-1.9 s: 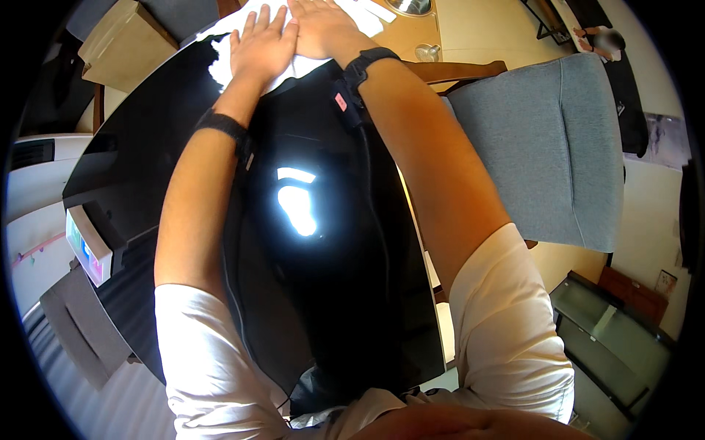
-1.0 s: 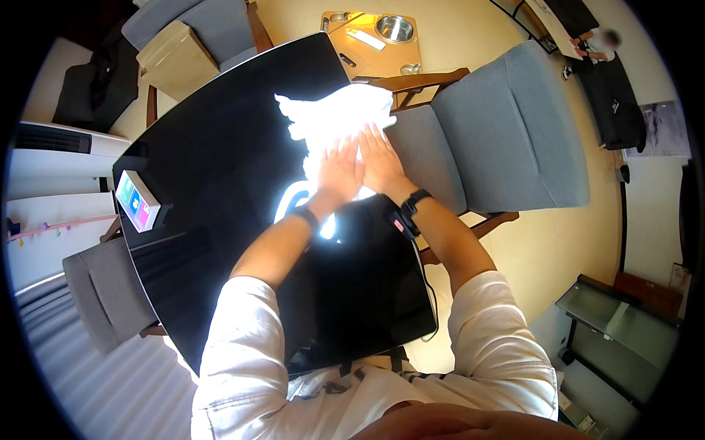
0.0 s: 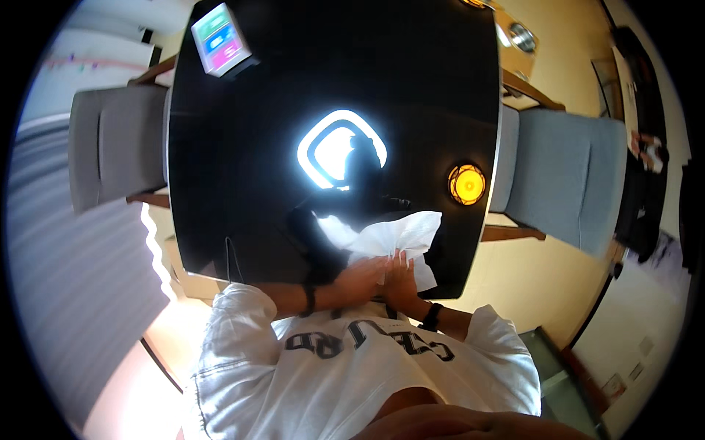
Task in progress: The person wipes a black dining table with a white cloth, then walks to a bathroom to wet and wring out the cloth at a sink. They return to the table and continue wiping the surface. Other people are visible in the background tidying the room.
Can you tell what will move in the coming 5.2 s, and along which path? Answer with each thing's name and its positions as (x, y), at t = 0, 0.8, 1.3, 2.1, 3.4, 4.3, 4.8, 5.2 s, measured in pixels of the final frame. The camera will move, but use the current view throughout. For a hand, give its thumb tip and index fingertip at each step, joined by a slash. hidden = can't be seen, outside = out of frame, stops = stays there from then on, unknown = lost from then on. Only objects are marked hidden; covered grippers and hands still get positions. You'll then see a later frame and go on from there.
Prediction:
white cloth: (394, 242) (265, 213) (226, 176) (346, 179) (391, 225) (508, 378) (538, 381) (524, 397)
left hand: (382, 286)/(389, 262) (265, 256)/(259, 229) (251, 215)/(236, 190) (354, 231)/(347, 200) (371, 246)/(375, 240) (530, 370)/(527, 369) (551, 372)/(548, 369) (537, 390)/(536, 385)
right hand: (373, 286)/(390, 257) (274, 253)/(271, 221) (243, 208)/(233, 184) (351, 216)/(351, 194) (380, 260)/(380, 260) (504, 384)/(506, 371) (526, 393)/(528, 392) (511, 409)/(511, 407)

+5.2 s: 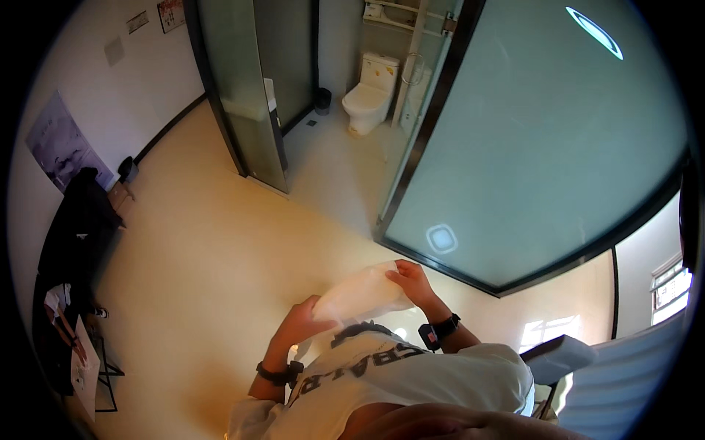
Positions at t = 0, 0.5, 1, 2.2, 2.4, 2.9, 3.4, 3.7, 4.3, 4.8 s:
white cloth: (358, 295) (335, 193) (330, 140) (325, 70) (316, 72) (286, 75) (264, 76) (263, 80) (253, 85) (242, 90)
left hand: (334, 321)/(326, 304) (305, 216)/(298, 214) (305, 148)/(302, 149) (307, 78)/(306, 83) (302, 80)/(299, 85) (282, 78)/(278, 81) (273, 77)/(271, 80) (276, 78)/(275, 83) (284, 80)/(284, 85) (291, 82)/(290, 87)
right hand: (388, 273)/(383, 269) (362, 175)/(362, 176) (356, 126)/(358, 128) (327, 65)/(320, 67) (311, 70)/(305, 72) (285, 68)/(280, 68) (262, 79)/(255, 77) (261, 85)/(252, 80) (247, 90)/(240, 89) (241, 97)/(233, 98)

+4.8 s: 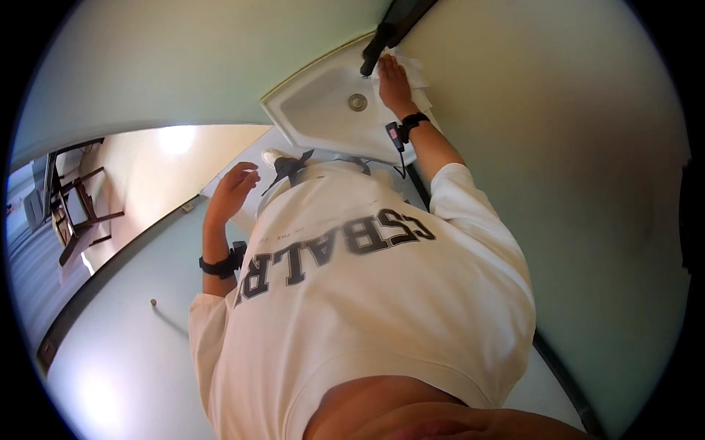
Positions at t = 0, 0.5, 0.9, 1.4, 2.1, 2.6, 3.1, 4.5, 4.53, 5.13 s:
white cloth: (405, 84) (427, 117) (426, 141) (337, 141) (304, 117) (333, 92) (335, 86) (438, 130) (436, 128) (412, 80)
left hand: (253, 174)/(255, 170) (252, 191)/(253, 193) (250, 201)/(250, 202) (250, 199)/(252, 199) (253, 225)/(255, 227) (248, 209)/(251, 211) (246, 214)/(249, 216) (261, 187)/(263, 192) (263, 188)/(263, 191) (253, 198)/(253, 197)
right hand: (382, 76)/(382, 60) (414, 116)/(410, 98) (410, 154)/(407, 137) (338, 145)/(333, 134) (295, 129)/(282, 120) (328, 91)/(317, 79) (324, 86)/(322, 69) (417, 147)/(411, 133) (417, 144)/(411, 131) (386, 92)/(382, 81)

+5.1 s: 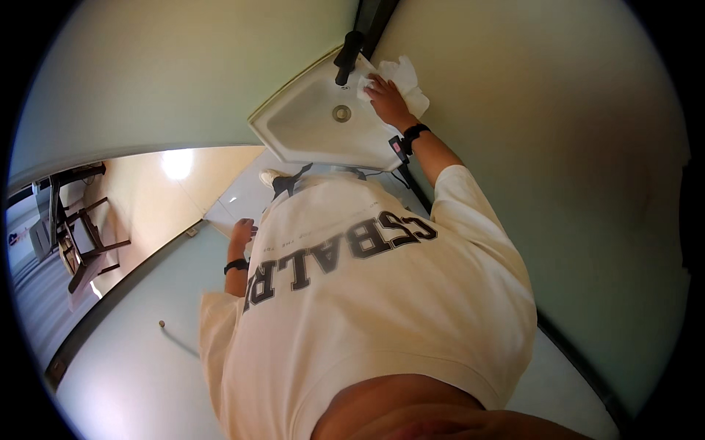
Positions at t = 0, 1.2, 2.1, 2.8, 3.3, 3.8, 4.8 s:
white cloth: (398, 86) (316, 113) (365, 157) (408, 97) (408, 89) (411, 143) (289, 138)
left hand: (253, 219)/(254, 219) (249, 240)/(251, 242) (244, 225)/(245, 227) (257, 222)/(258, 222) (257, 231)/(260, 233) (259, 219)/(259, 220) (246, 255)/(247, 255)
right hand: (373, 101)/(368, 91) (289, 130)/(289, 119) (363, 163)/(363, 158) (387, 116)/(384, 110) (389, 111)/(386, 105) (390, 168)/(382, 155) (292, 143)/(293, 135)

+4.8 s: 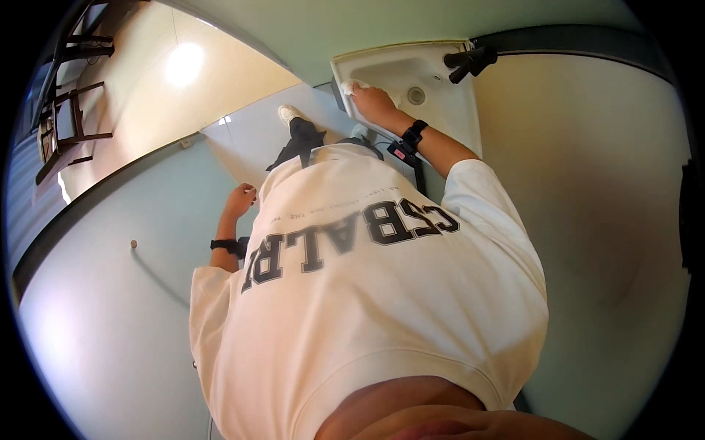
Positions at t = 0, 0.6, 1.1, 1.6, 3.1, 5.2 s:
white cloth: (352, 89) (354, 67) (365, 102) (478, 144) (484, 151) hidden
left hand: (253, 188)/(252, 188) (256, 181)/(252, 179) (261, 166)/(261, 167) (275, 153)/(274, 153) (273, 167)/(274, 167) (119, 418)/(102, 429)
right hand: (355, 95)/(356, 87) (354, 79)/(351, 66) (368, 115)/(357, 105) (459, 161)/(454, 148) (463, 158)/(463, 144) unknown

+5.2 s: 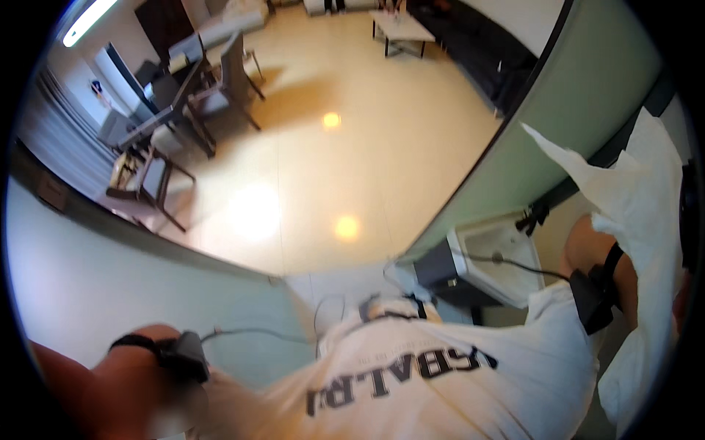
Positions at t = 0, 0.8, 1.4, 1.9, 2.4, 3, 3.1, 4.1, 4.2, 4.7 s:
white cloth: (637, 220) (654, 218) (641, 211) (635, 218) (510, 232) (479, 276) (477, 269) (474, 253) (470, 250) (462, 245)
left hand: outside outside outside outside outside/(74, 365) (283, 276)/(286, 268) (281, 278)/(285, 270) (303, 283)/(306, 278) (304, 280)/(308, 275) (387, 274)/(387, 269)
right hand: (617, 367)/(630, 330) (607, 341)/(626, 302) (595, 361)/(620, 315) (592, 362)/(621, 312) (526, 217)/(521, 208) (485, 277)/(485, 273) (479, 273)/(479, 269) (467, 255)/(465, 251) (467, 254)/(464, 250) (461, 250)/(461, 247)

